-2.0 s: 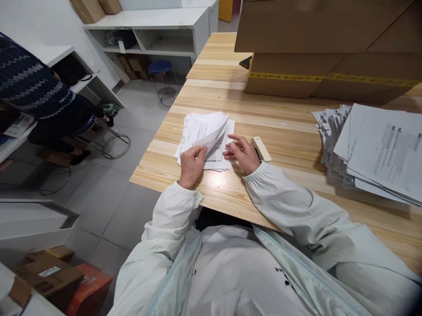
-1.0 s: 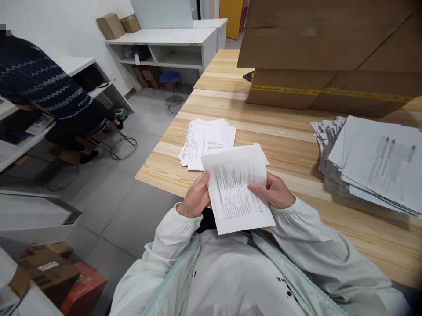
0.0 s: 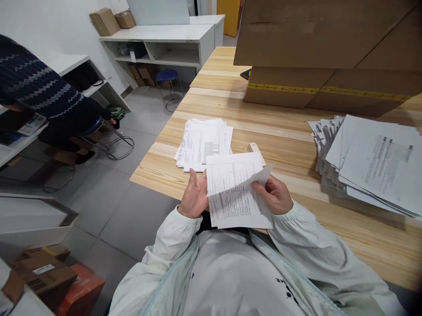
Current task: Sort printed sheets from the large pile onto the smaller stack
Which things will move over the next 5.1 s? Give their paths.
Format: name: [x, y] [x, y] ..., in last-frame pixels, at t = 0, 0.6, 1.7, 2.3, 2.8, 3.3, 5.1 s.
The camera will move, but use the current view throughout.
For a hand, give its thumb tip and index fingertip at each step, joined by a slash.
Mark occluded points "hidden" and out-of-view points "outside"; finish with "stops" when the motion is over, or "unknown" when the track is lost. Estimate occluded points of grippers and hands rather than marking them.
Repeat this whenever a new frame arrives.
printed sheets with dense text: [239, 190] [248, 181] [255, 175] [284, 216] [289, 206] [283, 204] outside
left hand: [196, 166]/[221, 167] [210, 171]/[220, 170] [245, 181]/[238, 176] [268, 212]/[272, 208] [267, 199]/[277, 193] [260, 192]/[269, 186] [227, 172]/[233, 167]
right hand: [251, 184]/[247, 178] [273, 169]/[265, 168] [263, 181]/[266, 173] [297, 192]/[295, 200] [315, 195]/[312, 191] [244, 140]/[243, 147] outside

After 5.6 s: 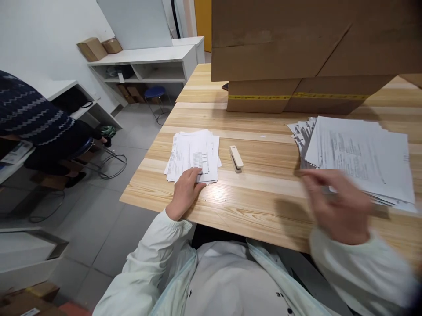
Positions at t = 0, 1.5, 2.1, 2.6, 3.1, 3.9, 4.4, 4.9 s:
printed sheets with gray table: [196, 156] [196, 157] [188, 155] [189, 156] [192, 156] [191, 155] [193, 159] [193, 158]
left hand: [203, 182]/[202, 170] [192, 158]/[197, 169] [198, 164]/[197, 167] [197, 163]/[196, 168] [199, 167]/[196, 168] [199, 167]/[196, 162] [188, 169]/[178, 150] [192, 168]/[186, 151]
right hand: [302, 181]/[296, 175] [200, 166]/[199, 162] [199, 167]/[197, 166] [202, 164]/[197, 168] [201, 165]/[199, 169] [199, 168]/[197, 165] [209, 165]/[212, 149] [202, 161]/[200, 162]

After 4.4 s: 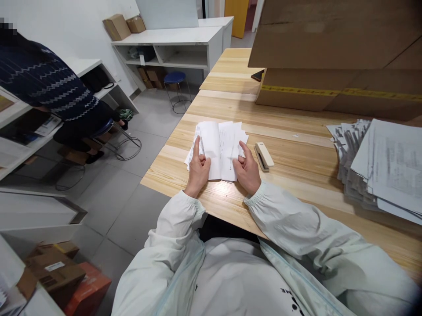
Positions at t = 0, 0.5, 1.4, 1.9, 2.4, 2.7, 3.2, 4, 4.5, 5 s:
printed sheets with gray table: [216, 151] [216, 150] [226, 166] [233, 177] [250, 183] [273, 182] [280, 182] [256, 233] [280, 210] [272, 210]
left hand: [210, 160]/[202, 140] [215, 161]/[210, 142] [188, 176]/[196, 177] [214, 173]/[219, 169] [215, 174]/[225, 173] [246, 191]/[252, 188] [254, 191]/[258, 176] [245, 208]/[252, 197] [257, 190]/[267, 188] [258, 185]/[266, 181]
right hand: [234, 160]/[238, 143] [228, 155]/[223, 155] unknown

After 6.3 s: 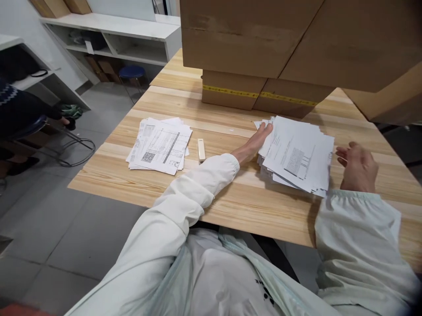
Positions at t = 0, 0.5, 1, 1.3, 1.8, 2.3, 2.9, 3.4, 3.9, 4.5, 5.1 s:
printed sheets with QR code: [162, 147] [162, 147] [162, 147] [162, 147] [165, 149] [161, 146] [158, 144] [158, 145] [157, 143] [163, 144] [157, 157]
left hand: [272, 124]/[268, 120] [279, 136]/[270, 132] [182, 160]/[184, 150] [173, 179]/[170, 161] [161, 165]/[167, 160] [151, 156]/[145, 140] [150, 159]/[155, 145] [155, 160]/[156, 164] [151, 162]/[149, 167] [91, 155]/[40, 132] [169, 175]/[169, 153]

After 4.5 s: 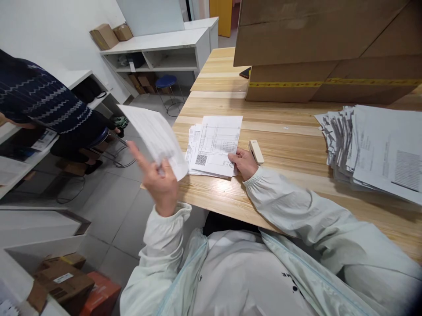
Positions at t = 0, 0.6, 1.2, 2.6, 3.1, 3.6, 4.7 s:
printed sheets with QR code: [218, 146] [212, 159] [231, 159] [262, 172] [292, 208] [290, 195] [284, 211]
left hand: [169, 160]/[138, 142] [230, 178]/[231, 155] [203, 174]/[197, 158] [238, 181]/[239, 177] [263, 199]/[261, 181] [263, 190]/[271, 185] [255, 205]/[262, 198]
right hand: [222, 152]/[224, 150] [227, 163]/[227, 169] [255, 171]/[244, 165] [271, 182]/[268, 177] [308, 195]/[307, 206] unknown

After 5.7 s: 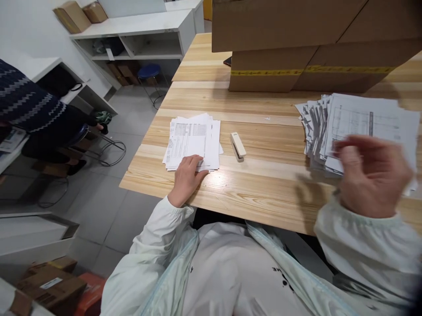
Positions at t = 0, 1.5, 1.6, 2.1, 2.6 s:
printed sheets with shaded columns: [194, 142] [193, 142] [193, 142] [192, 138] [218, 160]
left hand: [205, 170]/[204, 159] [197, 161]/[199, 159] [194, 158]/[197, 160] [190, 159]/[194, 157] [195, 192]/[203, 180]
right hand: [326, 154]/[319, 142] [209, 144]/[209, 140] [210, 145]/[209, 140] [207, 139]/[206, 134] [227, 164]/[228, 163]

